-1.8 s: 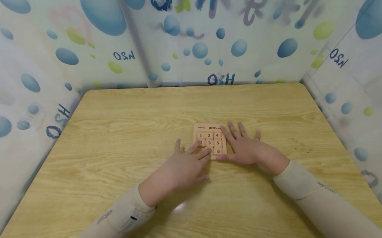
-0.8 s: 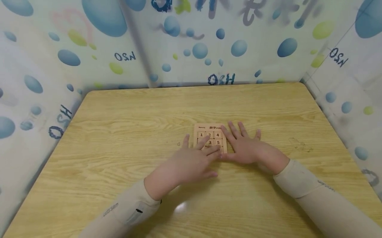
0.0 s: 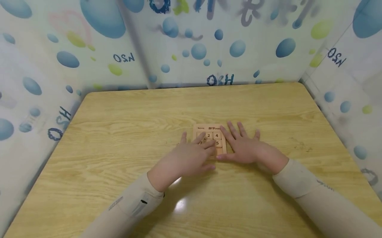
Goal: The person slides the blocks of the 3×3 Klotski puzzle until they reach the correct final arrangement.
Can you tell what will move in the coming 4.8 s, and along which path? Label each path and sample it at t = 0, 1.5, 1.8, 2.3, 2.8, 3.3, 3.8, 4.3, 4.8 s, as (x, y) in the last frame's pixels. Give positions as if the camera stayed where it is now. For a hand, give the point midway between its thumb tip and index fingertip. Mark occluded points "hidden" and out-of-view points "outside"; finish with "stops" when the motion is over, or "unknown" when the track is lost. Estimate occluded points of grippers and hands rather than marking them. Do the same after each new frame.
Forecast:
wooden tile number 5: (217, 143) (218, 151) (218, 151) (218, 151) (218, 151) (218, 151) (218, 150) (217, 143) (217, 143)
wooden tile number 8: hidden hidden hidden (209, 151) (209, 151) (210, 151) (210, 150) (210, 150) (218, 151)
left hand: (213, 158) (219, 153) (217, 158) (202, 151) (200, 154) (218, 157) (217, 160) (209, 161) (213, 160)

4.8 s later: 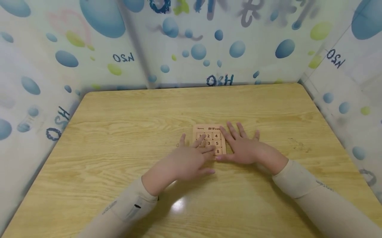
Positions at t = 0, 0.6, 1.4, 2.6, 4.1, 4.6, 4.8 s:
wooden tile number 7: (201, 143) (201, 143) (200, 152) stops
left hand: (213, 161) (202, 164) (200, 165) (202, 154) (194, 148) (198, 149) (198, 150)

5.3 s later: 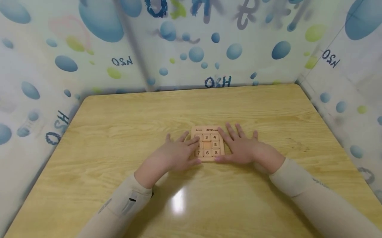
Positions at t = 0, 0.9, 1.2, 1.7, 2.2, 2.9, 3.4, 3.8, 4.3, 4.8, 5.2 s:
wooden tile number 5: (215, 145) (207, 144) (207, 144) (207, 144) (208, 144) (215, 144) (215, 144) (208, 144) hidden hidden hidden
left hand: (198, 152) (206, 156) (201, 156) (197, 149) (207, 156) unknown

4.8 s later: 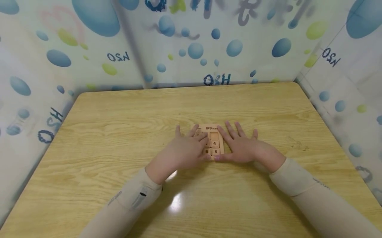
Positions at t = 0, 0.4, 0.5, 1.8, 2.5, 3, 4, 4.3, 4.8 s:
wooden tile number 3: (206, 136) (213, 136) stops
wooden tile number 4: (215, 143) (215, 143) (215, 143) (215, 143) (215, 143) (207, 143) stops
wooden tile number 5: hidden hidden hidden (207, 143) (198, 143) stops
wooden tile number 8: (215, 151) (215, 151) (215, 151) (215, 151) (215, 151) (215, 151) (215, 144) stops
left hand: (209, 149) (215, 146) (212, 146) (202, 149) (200, 156) (208, 158) (211, 155) (204, 160) (209, 165)

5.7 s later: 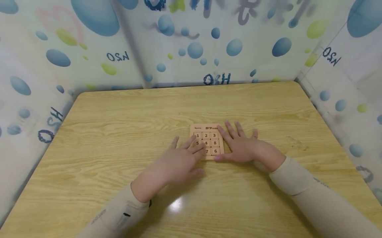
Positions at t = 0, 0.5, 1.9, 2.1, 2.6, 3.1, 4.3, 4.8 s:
wooden tile number 4: (207, 143) (207, 143) (196, 143) stops
wooden tile number 5: (198, 143) (198, 151) hidden (196, 152) (196, 152) (196, 152) (205, 151) (205, 151)
wooden tile number 7: (207, 151) (203, 142) stops
left hand: (202, 160) (197, 166) (196, 157) (193, 156) (190, 155) (196, 163) (201, 163) (202, 163)

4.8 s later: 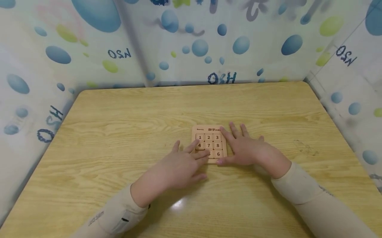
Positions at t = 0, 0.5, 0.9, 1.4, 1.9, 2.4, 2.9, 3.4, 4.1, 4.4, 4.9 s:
wooden tile number 5: (209, 154) (201, 154) (200, 153) hidden hidden hidden hidden hidden (202, 155) (203, 155) (210, 155)
wooden tile number 6: (218, 154) (218, 154) (213, 154) hidden hidden hidden (211, 154) (210, 146) stops
wooden tile number 7: (209, 145) (209, 145) (209, 145) (209, 145) (209, 145) (210, 147) (219, 146) stops
wooden tile number 8: (218, 145) (218, 145) (218, 145) (218, 146) (218, 154) stops
left hand: (206, 167) (200, 165) (211, 168) (215, 161) (215, 167) (212, 162) (213, 164) (207, 157) (202, 169) (204, 170) (207, 170)

